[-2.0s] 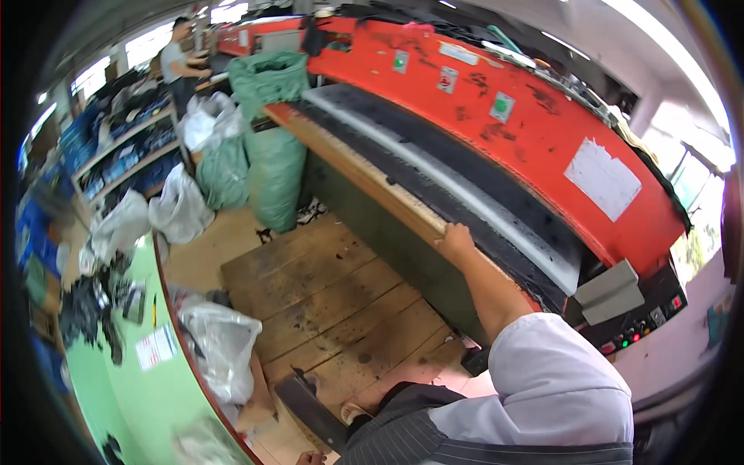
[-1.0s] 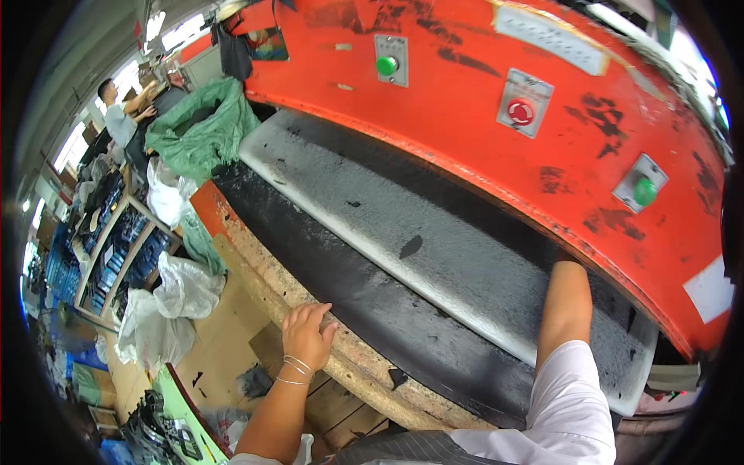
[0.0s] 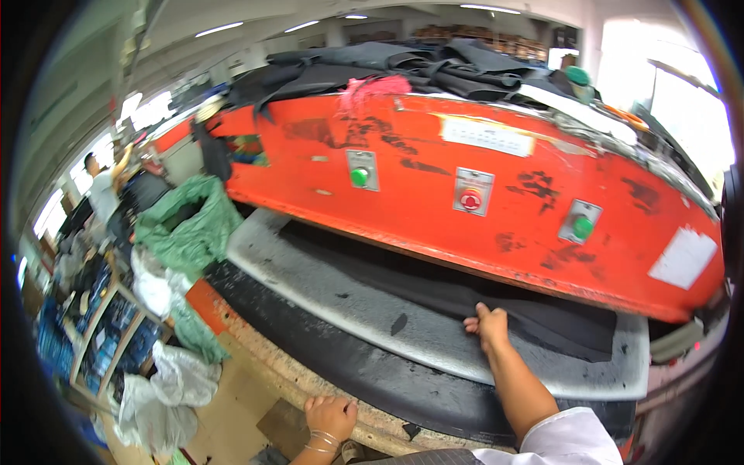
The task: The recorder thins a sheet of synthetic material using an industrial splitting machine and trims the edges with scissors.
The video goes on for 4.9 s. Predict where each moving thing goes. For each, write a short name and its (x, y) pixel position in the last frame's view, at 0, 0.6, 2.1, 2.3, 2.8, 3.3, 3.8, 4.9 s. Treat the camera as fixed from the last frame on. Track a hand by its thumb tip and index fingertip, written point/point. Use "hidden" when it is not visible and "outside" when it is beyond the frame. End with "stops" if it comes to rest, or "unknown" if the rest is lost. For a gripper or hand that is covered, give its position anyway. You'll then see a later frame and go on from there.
black synthetic sheet: (459, 291) (420, 347) outside outside (414, 372) (422, 364) (424, 417) (439, 389)
left hand: (357, 405)/(346, 407) (263, 322)/(281, 324) (119, 324)/(121, 308) (116, 292)/(115, 278) (250, 264)/(246, 253) (248, 350)/(256, 350) (244, 394)/(239, 374) (233, 289)/(228, 292)
right hand: (480, 303)/(478, 313) (489, 441)/(481, 439) unknown

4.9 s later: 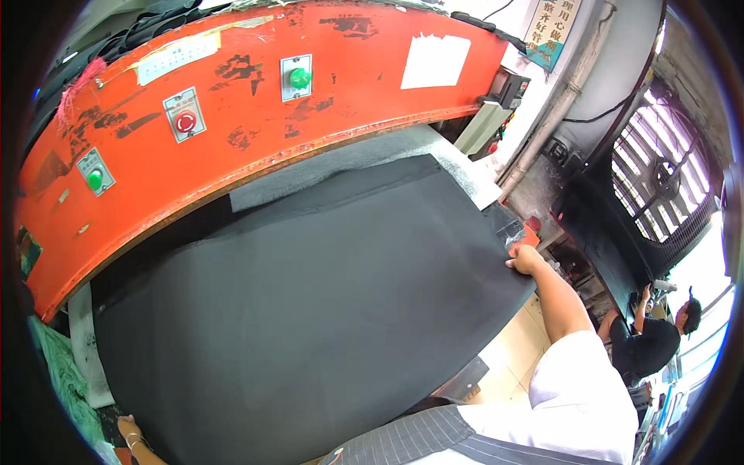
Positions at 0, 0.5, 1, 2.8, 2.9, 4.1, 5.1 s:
black synthetic sheet: (314, 314) (301, 292) (330, 278) (307, 302) (304, 303) (278, 319) (316, 291)
left hand: (126, 409)/(127, 415) (100, 381)/(98, 385) unknown
right hand: (509, 261)/(516, 253) (493, 237)/(502, 236) (490, 228)/(499, 226) (428, 168)/(425, 170) (427, 167)/(424, 169) (414, 168)/(419, 168) (427, 161)/(425, 165)

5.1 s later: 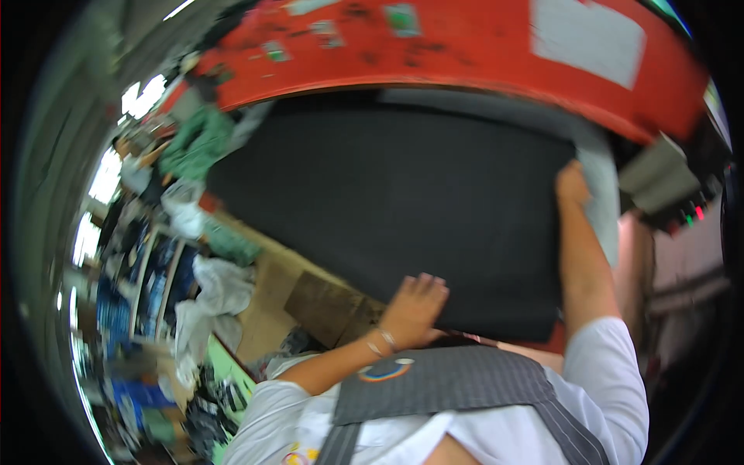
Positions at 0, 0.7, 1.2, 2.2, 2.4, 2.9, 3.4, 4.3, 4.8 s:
black synthetic sheet: (413, 203) (389, 188) (389, 188) (421, 196) (415, 195) (421, 193) (433, 198) (412, 187) (419, 201)
left hand: (443, 332)/(446, 289) (447, 317)/(443, 282) (314, 226)/(296, 212) unknown
right hand: (572, 165)/(574, 170) (457, 347)/(460, 305) (489, 343)/(496, 312) (542, 359)/(564, 340) (569, 353)/(563, 346) (563, 337)/(569, 349) (574, 210)/(587, 218) (565, 180)/(575, 183) outside

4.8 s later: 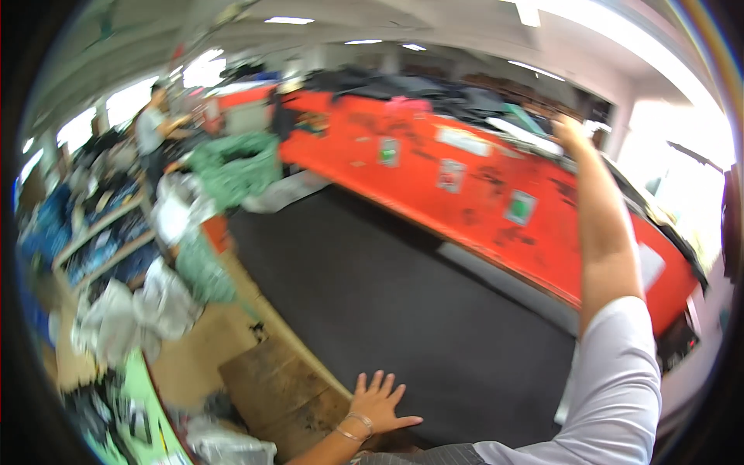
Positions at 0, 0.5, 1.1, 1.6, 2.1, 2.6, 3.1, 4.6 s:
black synthetic sheet: (401, 314) (401, 314) (401, 314) (401, 314) (401, 314) (401, 314) (455, 380) (454, 379)
orange-handled scissors: (566, 144) (570, 146) (630, 324) outside outside outside outside outside
left hand: (417, 419)/(396, 384) (422, 420)/(403, 386) outside/(486, 439) outside/(500, 443) outside/(502, 442) outside/(500, 449) outside outside
right hand: (544, 124)/(549, 120) (575, 137)/(576, 141) (626, 357)/(620, 346) outside outside outside outside outside

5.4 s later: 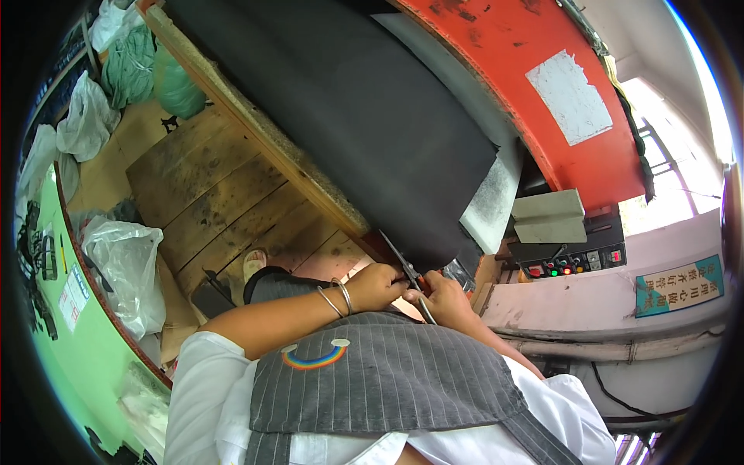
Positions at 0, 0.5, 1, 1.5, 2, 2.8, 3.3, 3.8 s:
black synthetic sheet: (360, 116) (350, 116) (343, 99) (321, 75) (323, 72) (321, 66) (319, 65) (310, 56)
orange-handled scissors: (409, 272) (398, 249) (378, 224) (356, 202) (354, 205) (347, 203) (324, 181) (302, 146)
left hand: (408, 289)/(405, 284) (401, 287)/(398, 289) (399, 287)/(400, 283) (357, 272)/(352, 272) (347, 204)/(347, 206) (343, 219)/(348, 221) (335, 220)/(331, 224) (338, 226)/(341, 221)
right hand: (403, 294)/(427, 288) (389, 271)/(419, 267) (365, 245)/(398, 239) (340, 218)/(379, 223) (337, 224)/(377, 228) (329, 225)/(369, 226) (301, 200)/(349, 202) (275, 168)/(330, 164)

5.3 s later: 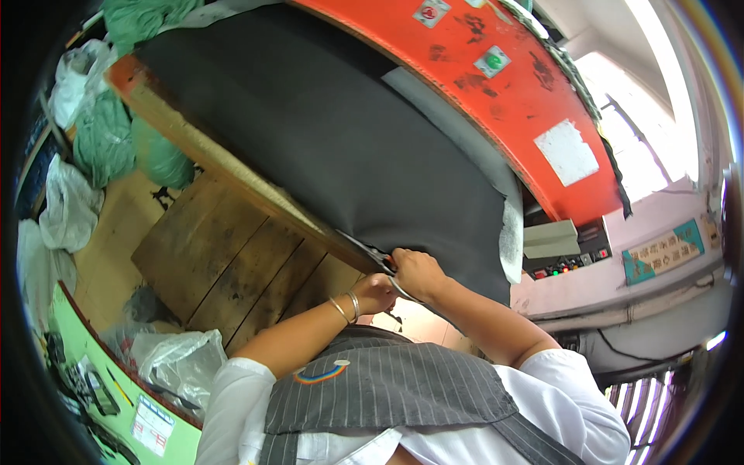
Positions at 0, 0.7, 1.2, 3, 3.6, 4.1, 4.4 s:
black synthetic sheet: (349, 145) (329, 134) (321, 119) (321, 119) (300, 102) (292, 103) (287, 103)
orange-handled scissors: (379, 256) (352, 238) (329, 220) (244, 149) (233, 144) (215, 127) (203, 114)
left hand: (396, 291)/(394, 299) (405, 285)/(398, 290) (280, 335)/(281, 331) (253, 174)/(251, 181) (265, 181)/(258, 188) (263, 188)/(256, 199) (264, 192)/(254, 206)
right hand: (366, 280)/(398, 265) (339, 263)/(372, 248) (314, 240)/(352, 231) (232, 159)/(256, 164) (221, 146)/(239, 148) (196, 132)/(224, 129) (185, 116)/(209, 112)

